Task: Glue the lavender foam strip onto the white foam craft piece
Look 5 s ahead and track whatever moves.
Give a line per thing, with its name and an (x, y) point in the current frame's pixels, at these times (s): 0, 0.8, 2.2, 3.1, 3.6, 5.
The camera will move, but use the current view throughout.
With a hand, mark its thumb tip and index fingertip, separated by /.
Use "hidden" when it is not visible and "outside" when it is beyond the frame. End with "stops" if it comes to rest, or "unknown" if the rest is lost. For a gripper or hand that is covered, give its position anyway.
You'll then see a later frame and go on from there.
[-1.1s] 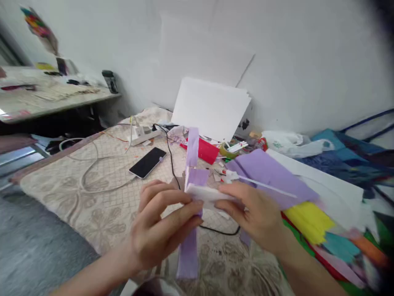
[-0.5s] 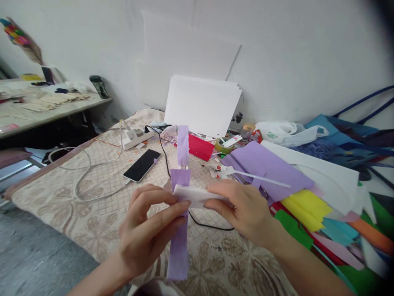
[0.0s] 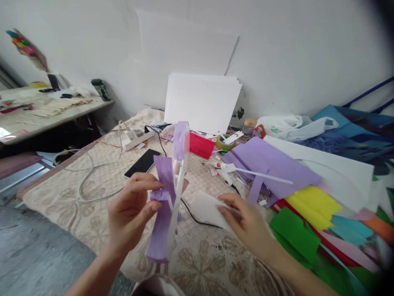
white foam rectangle: (212, 210) (214, 231) (216, 264) stops
white hot glue gun: (226, 170) (226, 170) (226, 170) (228, 170) (237, 161) (249, 207)
left hand: (160, 201)/(160, 188) (167, 200)/(173, 191) (170, 198)/(168, 187) (172, 197)/(170, 187) (167, 199)/(167, 186) (175, 201)/(174, 187)
right hand: (221, 208)/(219, 201) (199, 209)/(195, 204) (202, 192)/(195, 196) (226, 178)/(229, 172) (230, 170)/(225, 176) (225, 219)/(220, 223)

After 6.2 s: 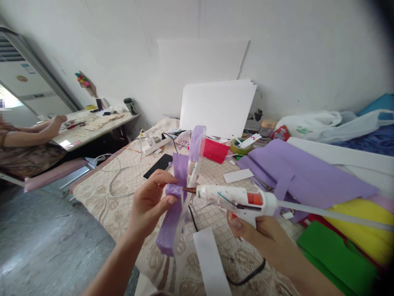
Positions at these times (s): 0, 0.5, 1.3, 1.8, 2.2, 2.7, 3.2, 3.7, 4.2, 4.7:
white foam craft piece with lavender trim: (179, 192) (181, 190) (180, 191) (180, 191) (179, 191) (176, 191) (179, 192) (181, 172) (179, 193) (184, 173)
white foam rectangle: (211, 263) (211, 263) (211, 263) (208, 253) hidden hidden hidden hidden hidden hidden
white hot glue gun: (240, 201) (245, 178) (239, 180) (236, 182) (236, 182) hidden hidden hidden hidden hidden
left hand: (177, 197)/(177, 185) (175, 194)/(176, 184) (175, 194)/(177, 184) (180, 195)/(180, 184) (179, 196)/(180, 181) (176, 199)/(172, 174) (179, 198)/(174, 178) (181, 205)/(171, 174) (181, 199)/(172, 174) (182, 206)/(173, 176)
right hand: (229, 218)/(235, 236) (238, 187)/(242, 193) (239, 197)/(240, 189) (208, 274)/(203, 225) (249, 232)/(228, 203) (228, 214)/(196, 190) (240, 204)/(209, 184) (215, 214)/(187, 191) (219, 206)/(194, 186) (214, 218)/(191, 193)

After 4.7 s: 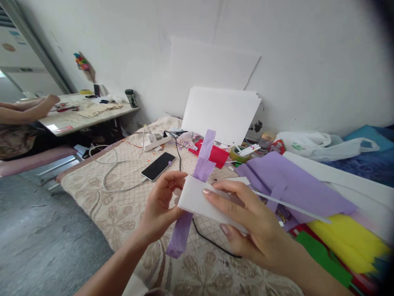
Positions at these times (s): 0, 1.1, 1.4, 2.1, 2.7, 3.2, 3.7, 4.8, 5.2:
white foam craft piece with lavender trim: (198, 175) (200, 175) (200, 175) (192, 194) (190, 194) (196, 176) (195, 194) (190, 193) (195, 180)
white foam rectangle: (212, 203) (215, 204) (215, 204) (217, 200) (218, 207) (214, 206) (242, 207) (215, 231) (215, 231)
left hand: (196, 209)/(187, 178) (196, 208)/(188, 176) (196, 208)/(189, 177) (192, 202)/(185, 175) (191, 202)/(185, 175) (192, 205)/(186, 176) (192, 203)/(190, 191) (185, 204)/(185, 196) (181, 210)/(185, 192)
right hand: (226, 222)/(207, 196) (228, 222)/(209, 198) (229, 222)/(210, 198) (237, 214)/(216, 193) (237, 222)/(215, 197) (233, 224)/(210, 199) (257, 234)/(243, 203) (200, 173)/(198, 171) (198, 161)/(197, 163)

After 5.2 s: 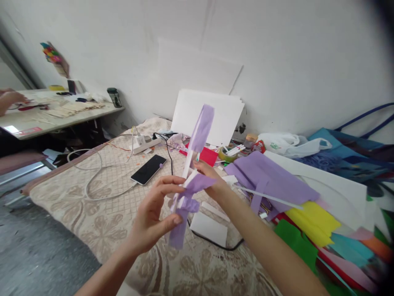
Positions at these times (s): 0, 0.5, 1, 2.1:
white foam craft piece with lavender trim: (191, 181) (202, 143) (213, 141) (217, 138)
left hand: (181, 211)/(184, 193) (159, 175)/(159, 174) (159, 169)/(151, 156) (131, 169)/(131, 173)
right hand: (192, 163)/(190, 165) (193, 163)/(194, 153) (194, 166)/(196, 161) (194, 166)/(196, 164)

